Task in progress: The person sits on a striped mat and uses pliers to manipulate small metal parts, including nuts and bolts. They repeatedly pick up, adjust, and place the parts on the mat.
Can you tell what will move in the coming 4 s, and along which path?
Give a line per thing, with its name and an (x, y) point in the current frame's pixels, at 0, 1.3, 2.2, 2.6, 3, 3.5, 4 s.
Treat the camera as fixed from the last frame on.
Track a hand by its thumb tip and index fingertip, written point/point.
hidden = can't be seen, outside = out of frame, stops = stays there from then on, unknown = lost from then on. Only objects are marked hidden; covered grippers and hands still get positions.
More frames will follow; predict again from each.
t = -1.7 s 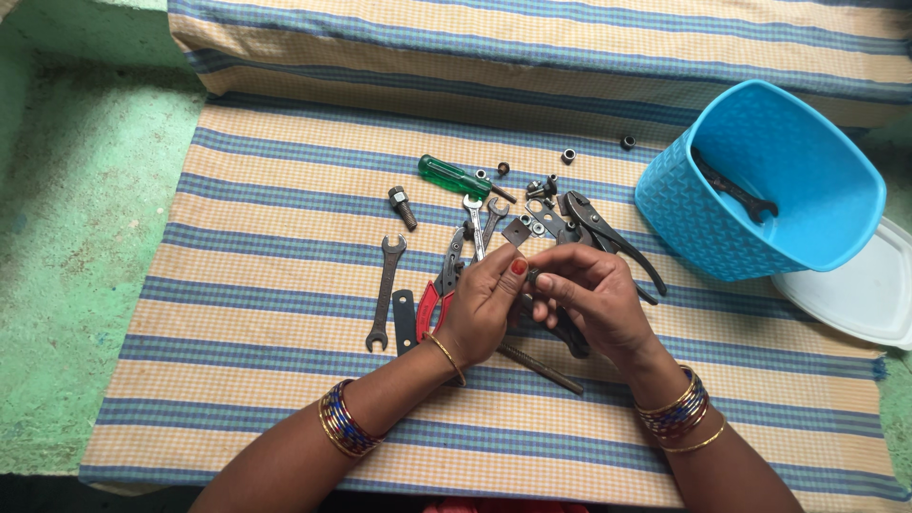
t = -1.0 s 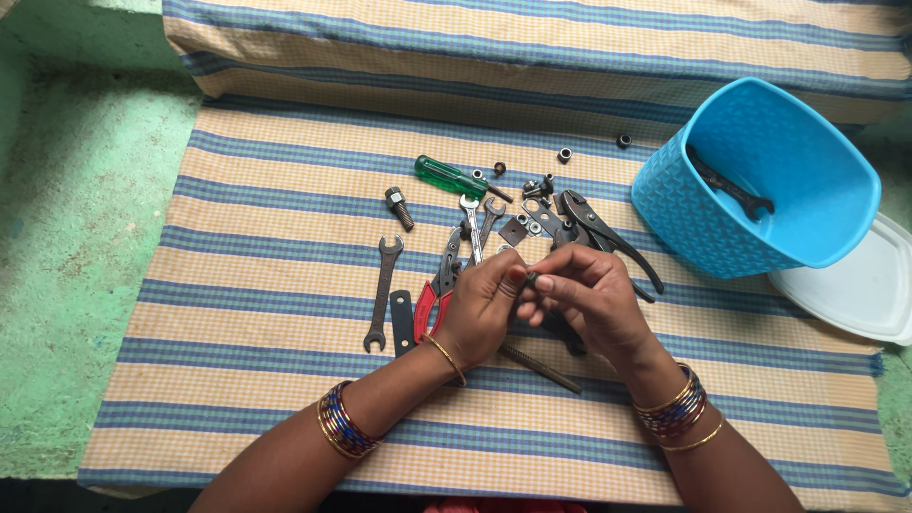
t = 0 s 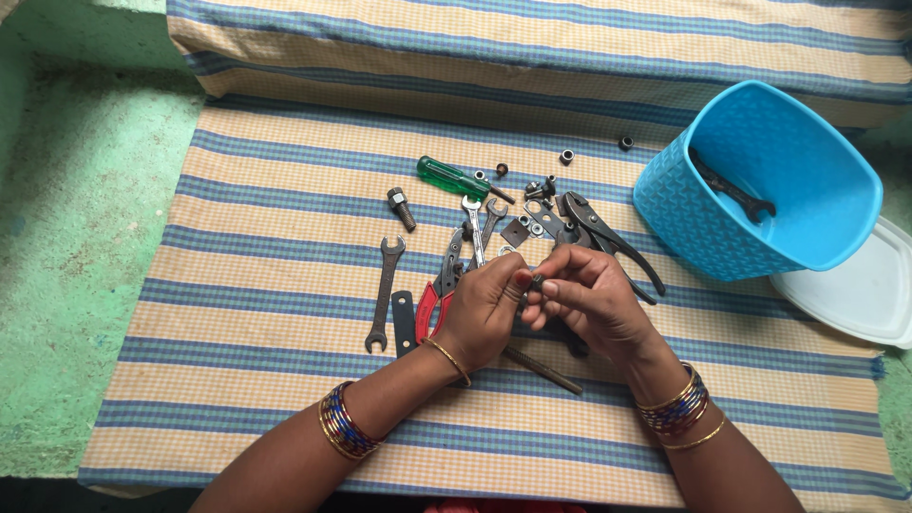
left hand: (529, 272)/(522, 290) (544, 293)/(533, 288) (523, 260)/(526, 285) (529, 270)/(523, 280) (530, 273)/(524, 281) (522, 265)/(517, 287) (530, 271)/(519, 280)
right hand: (550, 283)/(543, 277) (551, 273)/(538, 305) (528, 287)/(535, 262) (537, 275)/(535, 279) (545, 267)/(542, 280) (533, 288)/(541, 271) (535, 277)/(533, 280)

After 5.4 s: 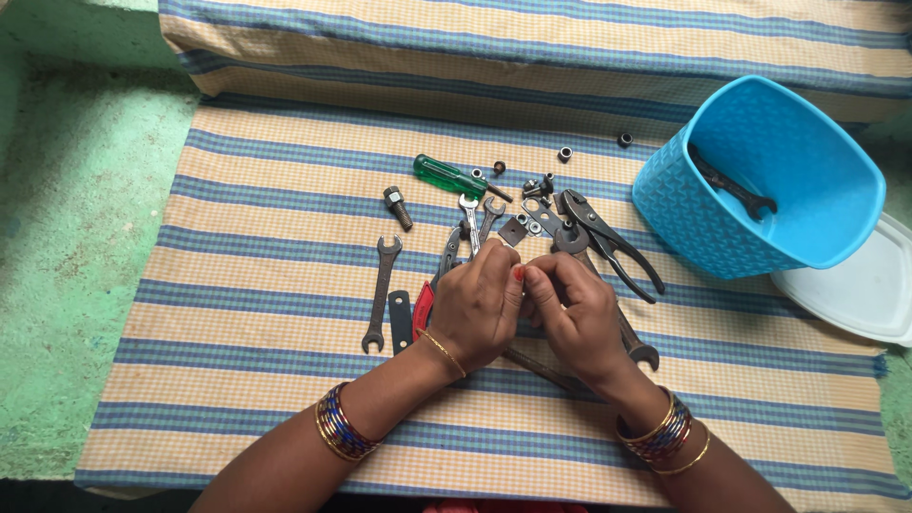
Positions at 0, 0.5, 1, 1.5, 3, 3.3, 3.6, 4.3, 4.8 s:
small dark bolt with nut: hidden (520, 275) (536, 270) (536, 267) hidden hidden hidden hidden hidden
dark bolt with wide round head: (532, 188) (532, 188) (532, 188) (532, 188) (532, 188) (532, 188) (550, 192) (543, 267) (543, 278)
left hand: (522, 270)/(514, 265) (512, 257)/(521, 285) (533, 277)/(528, 265) (526, 269)/(524, 279) (524, 268)/(516, 259) (522, 272)/(514, 261) (518, 272)/(513, 261) (529, 272)/(530, 260) (532, 279)/(532, 279)
right hand: (527, 275)/(523, 279) (527, 286)/(523, 272) (557, 271)/(556, 269) (554, 270)/(541, 261) (692, 149)/(702, 142) (544, 201)/(552, 182) (546, 202)/(555, 179) (540, 289)/(545, 256) (557, 274)/(551, 274)

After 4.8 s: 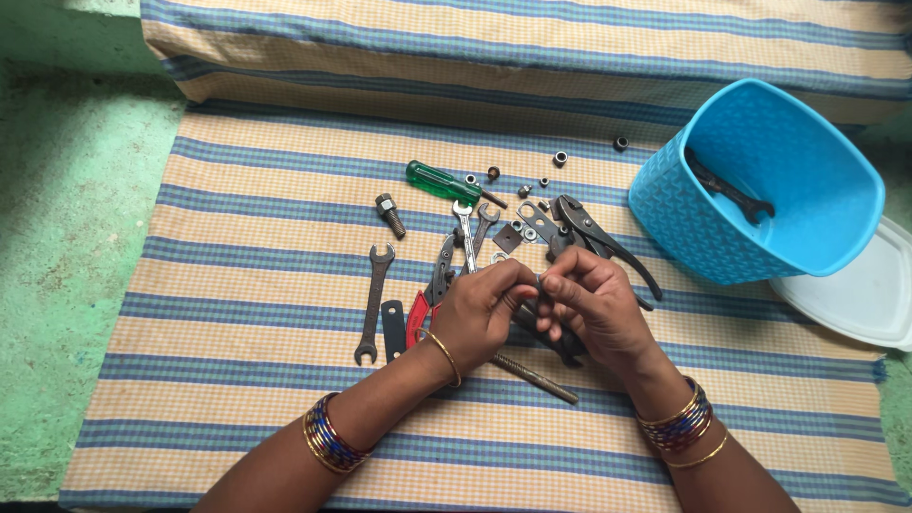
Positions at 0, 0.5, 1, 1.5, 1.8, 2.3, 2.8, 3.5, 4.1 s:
right hand: (555, 281)/(549, 281) (559, 299)/(551, 289) (557, 292)/(552, 289) (554, 304)/(549, 292) (558, 289)/(551, 291) (555, 301)/(549, 290) (559, 288)/(552, 293) (559, 276)/(550, 286) (551, 295)/(553, 287)

